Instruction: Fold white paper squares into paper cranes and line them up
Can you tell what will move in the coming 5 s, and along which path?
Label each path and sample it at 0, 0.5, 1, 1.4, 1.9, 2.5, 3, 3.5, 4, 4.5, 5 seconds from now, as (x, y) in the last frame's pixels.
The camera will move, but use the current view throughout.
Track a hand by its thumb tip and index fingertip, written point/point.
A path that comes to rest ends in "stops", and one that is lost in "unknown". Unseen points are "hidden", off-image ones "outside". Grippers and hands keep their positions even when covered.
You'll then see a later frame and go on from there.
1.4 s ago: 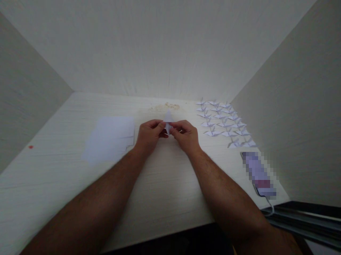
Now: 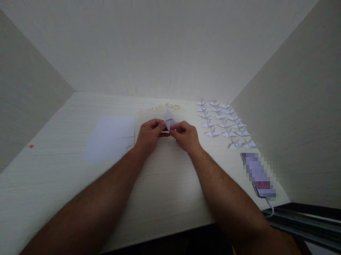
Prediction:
partly folded white paper crane: (169, 121) (170, 125) (171, 125) (172, 124) (172, 126) (174, 126) (172, 128) stops
left hand: (168, 123)/(165, 126) (170, 125)/(167, 127) (171, 126)/(169, 126) (169, 124)/(168, 127) (170, 125)/(169, 129) (170, 125)/(168, 129) (171, 125)/(171, 125) (175, 129)/(173, 125) (175, 131)/(173, 126) (174, 132)/(172, 119) (173, 129)/(169, 115)
right hand: (170, 131)/(171, 130) (169, 132)/(170, 132) (171, 131)/(172, 132) (180, 127)/(179, 128) (173, 126)/(176, 127) (178, 125)/(177, 126) (175, 126)/(175, 127) (176, 127)/(176, 127) (177, 127)/(173, 125) (180, 126)/(176, 122) (173, 128)/(177, 125)

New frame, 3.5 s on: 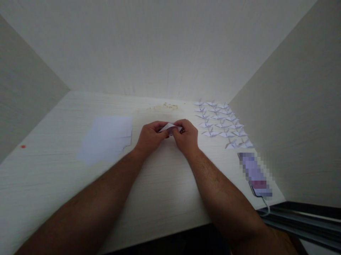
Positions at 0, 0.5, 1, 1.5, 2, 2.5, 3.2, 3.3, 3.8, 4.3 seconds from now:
left hand: (173, 129)/(171, 125) (173, 131)/(171, 127) (172, 132)/(170, 119) (171, 129)/(167, 115) (168, 127)/(165, 121) (167, 128)/(165, 128) (167, 130)/(165, 130) (166, 130)/(165, 130) (165, 127)/(164, 127) (164, 127)/(164, 126)
right hand: (174, 127)/(174, 127) (175, 128)/(171, 125) (179, 126)/(174, 122) (171, 128)/(175, 126) (170, 128)/(173, 123) (170, 127)/(170, 126) (168, 130)/(170, 129) stops

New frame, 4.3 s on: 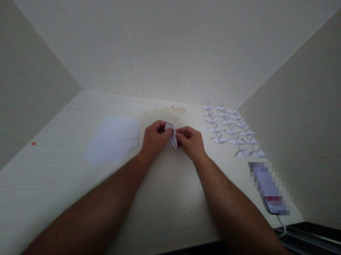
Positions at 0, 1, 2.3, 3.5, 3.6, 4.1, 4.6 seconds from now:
partly folded white paper crane: (172, 135) (172, 137) (170, 137) (169, 141) (169, 141) (179, 131) (180, 131)
left hand: (172, 131)/(172, 130) (170, 131)/(171, 127) (169, 126)/(170, 123) (172, 129)/(170, 123) (172, 128)/(171, 124) (179, 129)/(177, 131) (179, 135)/(176, 126)
right hand: (175, 134)/(176, 133) (174, 135)/(175, 135) (172, 137)/(173, 137) (172, 138)/(174, 142) (171, 138)/(174, 142) (181, 127)/(181, 131) (182, 126)/(184, 130)

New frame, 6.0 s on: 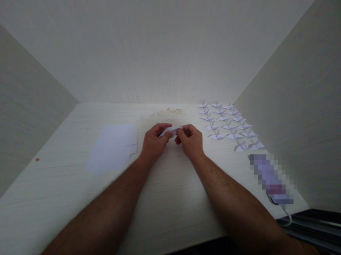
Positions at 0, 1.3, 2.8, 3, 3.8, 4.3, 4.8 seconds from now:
left hand: (173, 132)/(172, 126) (174, 132)/(169, 131) (177, 132)/(173, 137) (177, 132)/(173, 137) (174, 131)/(172, 136) (176, 132)/(173, 135) (172, 133)/(169, 130)

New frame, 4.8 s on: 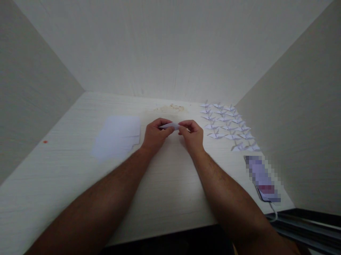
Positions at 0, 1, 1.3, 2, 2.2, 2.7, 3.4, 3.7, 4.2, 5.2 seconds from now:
right hand: (179, 126)/(180, 125) (177, 129)/(178, 129) (175, 129)/(177, 128) (176, 128)/(176, 129) (176, 128)/(176, 128) (176, 130)/(175, 129) (176, 131)/(175, 130) (177, 130)/(177, 129) (177, 132)/(176, 133) (175, 130)/(179, 128)

